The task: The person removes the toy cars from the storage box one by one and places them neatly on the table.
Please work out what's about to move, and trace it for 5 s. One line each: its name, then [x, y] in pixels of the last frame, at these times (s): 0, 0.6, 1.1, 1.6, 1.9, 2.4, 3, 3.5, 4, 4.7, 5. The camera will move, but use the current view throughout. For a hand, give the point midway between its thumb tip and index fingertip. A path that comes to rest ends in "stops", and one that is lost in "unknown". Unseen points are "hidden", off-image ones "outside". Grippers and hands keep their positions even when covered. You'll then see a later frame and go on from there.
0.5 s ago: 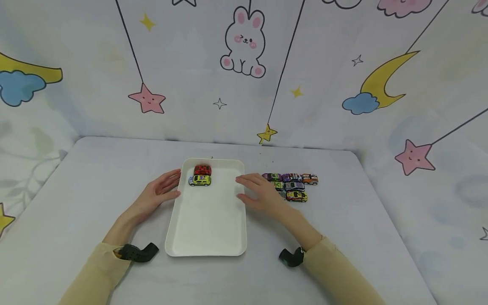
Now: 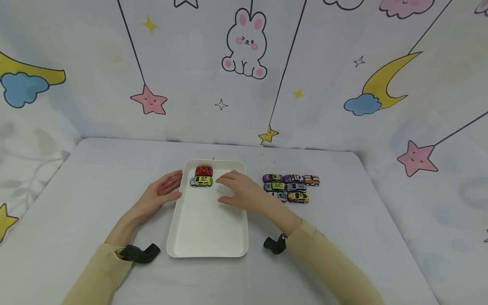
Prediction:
yellow and white toy car: [201, 181] [201, 181] [203, 182] [206, 186] [212, 185] [233, 185] [275, 189] [312, 184] [316, 191] stops
right hand: [218, 192] [205, 184] [209, 186] [213, 190] [219, 188] [242, 189] [284, 193] [322, 189] [326, 192] [296, 182] [264, 184]

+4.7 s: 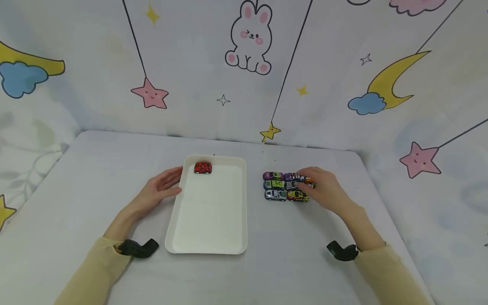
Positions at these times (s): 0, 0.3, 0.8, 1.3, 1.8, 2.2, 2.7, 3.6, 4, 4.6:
red toy car: [203, 168] [203, 168] [203, 168] [202, 169] [201, 170] [205, 174] [213, 179] [245, 180] [268, 186] [318, 194]
right hand: [298, 181] [265, 182] [223, 181] [204, 173] [203, 172] [210, 176] [217, 181] [248, 183] [272, 189] [323, 196]

